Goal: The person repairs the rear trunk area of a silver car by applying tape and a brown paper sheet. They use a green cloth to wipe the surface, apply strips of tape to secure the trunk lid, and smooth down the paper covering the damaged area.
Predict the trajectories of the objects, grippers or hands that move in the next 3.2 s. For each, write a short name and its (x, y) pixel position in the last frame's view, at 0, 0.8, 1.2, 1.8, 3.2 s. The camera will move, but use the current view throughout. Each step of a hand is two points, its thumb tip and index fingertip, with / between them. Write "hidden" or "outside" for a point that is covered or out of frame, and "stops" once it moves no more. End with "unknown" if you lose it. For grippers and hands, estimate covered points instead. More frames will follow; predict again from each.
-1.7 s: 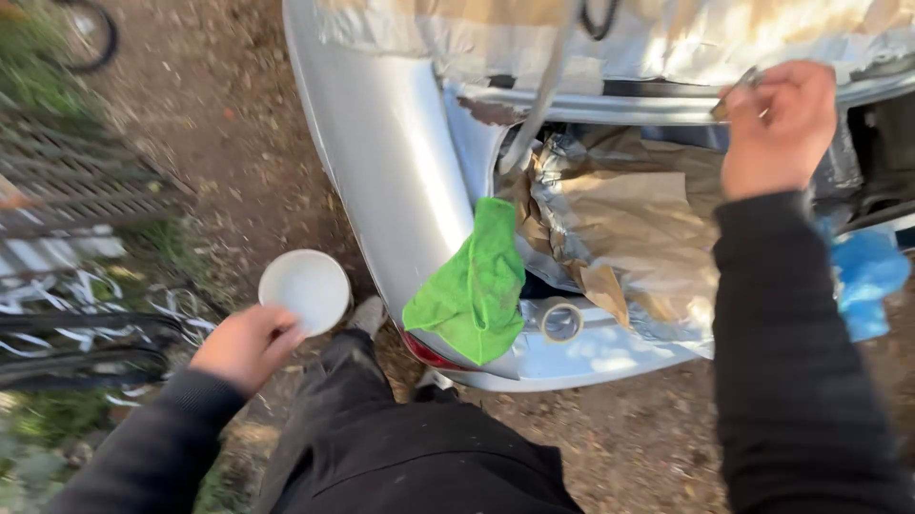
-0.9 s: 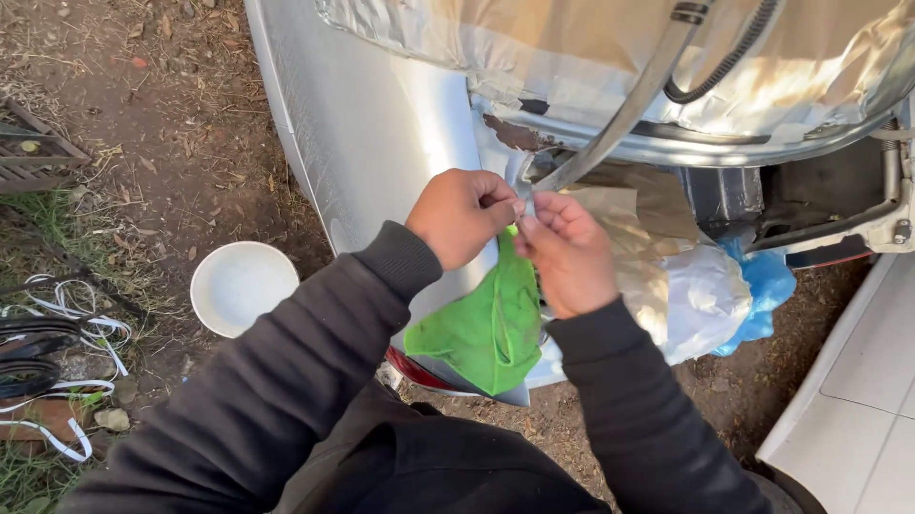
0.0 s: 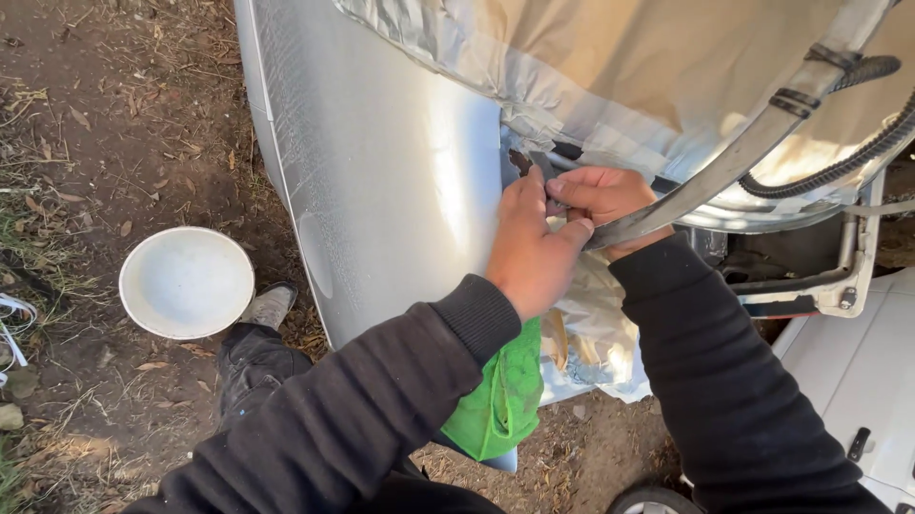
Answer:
small metal blade: (545, 174) (548, 160) (547, 161) (543, 165) (545, 153)
left hand: (581, 225)/(533, 167) (580, 212)/(552, 157) (582, 222)/(563, 193) (574, 219)/(556, 182) (579, 225)/(542, 156)
right hand: (561, 188)/(553, 191) (558, 190)/(547, 195) (554, 186)/(545, 188) (549, 188)/(541, 188) (553, 169)/(547, 175)

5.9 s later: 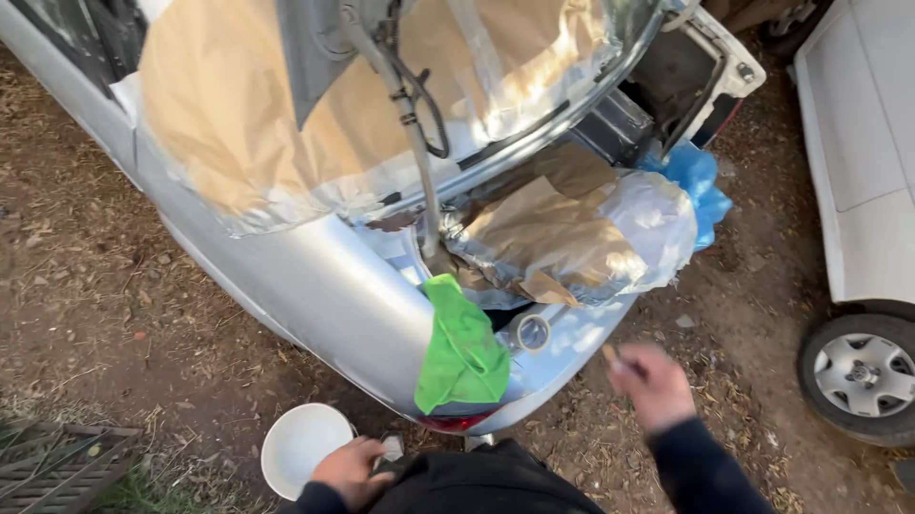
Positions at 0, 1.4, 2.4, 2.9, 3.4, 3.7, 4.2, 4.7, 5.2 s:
roll of masking tape: (532, 333) (551, 318) (607, 358) (648, 306) (571, 270) (553, 270) (546, 290) (546, 290) hidden
small metal blade: (616, 358) hidden hidden hidden hidden hidden (578, 237) hidden hidden
torn strip of masking tape: hidden hidden hidden (602, 336) (494, 350) (491, 328) (469, 281) (448, 205) (411, 146)
right hand: (614, 367)/(614, 361) (565, 333)/(561, 323) (602, 390)/(591, 326) (629, 331)/(623, 318) (569, 299)/(546, 267) (557, 295)/(538, 275) (559, 246)/(560, 237) (527, 185)/(526, 176) (436, 148)/(436, 136)

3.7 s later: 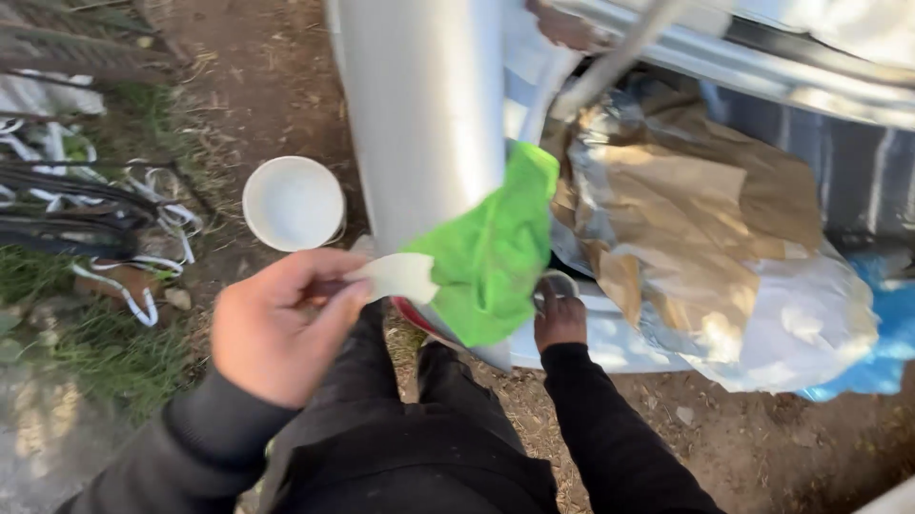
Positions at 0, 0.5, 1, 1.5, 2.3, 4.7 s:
roll of masking tape: (555, 290) (511, 318) stops
torn strip of masking tape: (396, 277) (415, 200) (477, 73) outside (512, 4) outside
left hand: (358, 292)/(353, 268) (386, 200)/(384, 178) (441, 112)/(441, 59) outside outside unknown
right hand: (539, 314)/(541, 281) (581, 272)/(590, 265) (607, 155)/(618, 141) (549, 3)/outside (559, 20)/outside outside

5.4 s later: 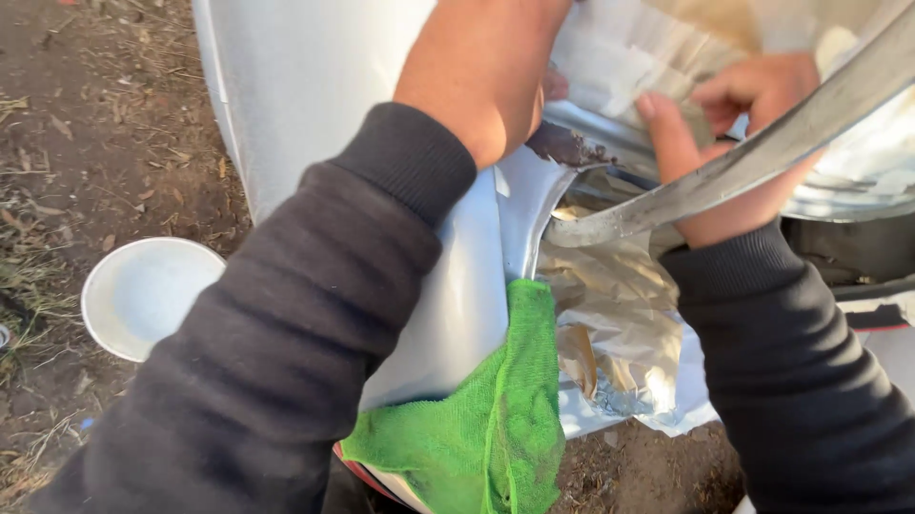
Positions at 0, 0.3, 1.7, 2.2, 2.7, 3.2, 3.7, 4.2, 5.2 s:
small metal blade: hidden hidden hidden hidden hidden hidden hidden (461, 465) (446, 183)
left hand: (553, 70)/(574, 14) (564, 79)/(589, 8) (66, 498)/(36, 468) unknown
right hand: (646, 113)/(721, 95) (619, 118)/(626, 112) (657, 293)/(676, 265) (667, 329)/(672, 328) (687, 213)/(733, 232) (678, 207)/(703, 219) (713, 389)/(722, 397) (472, 466)/(465, 447) (465, 195)/(459, 195)

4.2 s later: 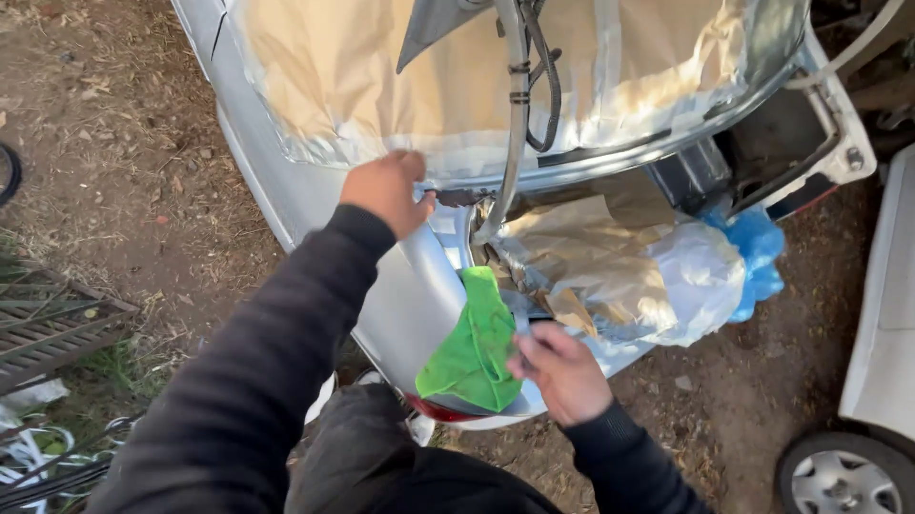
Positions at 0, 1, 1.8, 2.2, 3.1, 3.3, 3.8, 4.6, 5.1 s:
small metal blade: (526, 347) (439, 219) (498, 203) (494, 210) (481, 209) (481, 206) (473, 206) (491, 210) (479, 212)
left hand: (428, 202)/(419, 183) (344, 329)/(335, 330) (468, 246)/(461, 223) (474, 233)/(471, 208) (467, 236)/(471, 205) (470, 236)/(480, 207) (466, 231)/(478, 208) (464, 236)/(473, 203) (451, 242)/(454, 224)
right hand: (531, 344)/(523, 338) (453, 218)/(450, 221) (506, 199)/(504, 200) (486, 201)/(488, 206) (480, 200)/(479, 206) (481, 201)/(478, 205) (474, 198)/(470, 202) (483, 197)/(479, 199) (483, 206)/(481, 206)

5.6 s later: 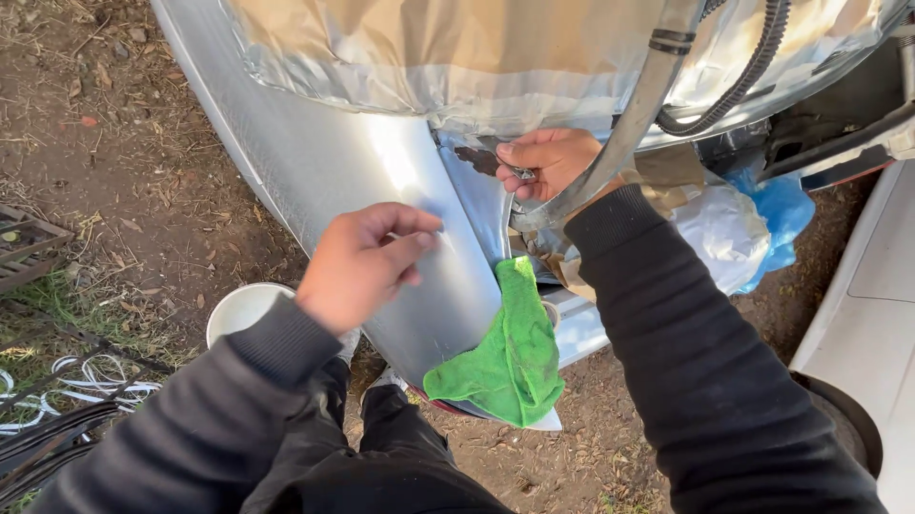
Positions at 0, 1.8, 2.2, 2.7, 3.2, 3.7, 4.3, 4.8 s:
roll of masking tape: (550, 314) (550, 314) (550, 314) (569, 289) (510, 312) (606, 416) (607, 448) (722, 343)
small metal blade: (513, 167) hidden hidden (696, 441) (732, 372) (636, 301) (570, 283) hidden
left hand: (430, 238)/(441, 230) (545, 104)/(578, 81) (516, 0)/(543, 3) (598, 333)/(578, 297) (538, 318)/(513, 305) (648, 439)/(626, 430) (633, 474)/(618, 467) (731, 375)/(710, 344)

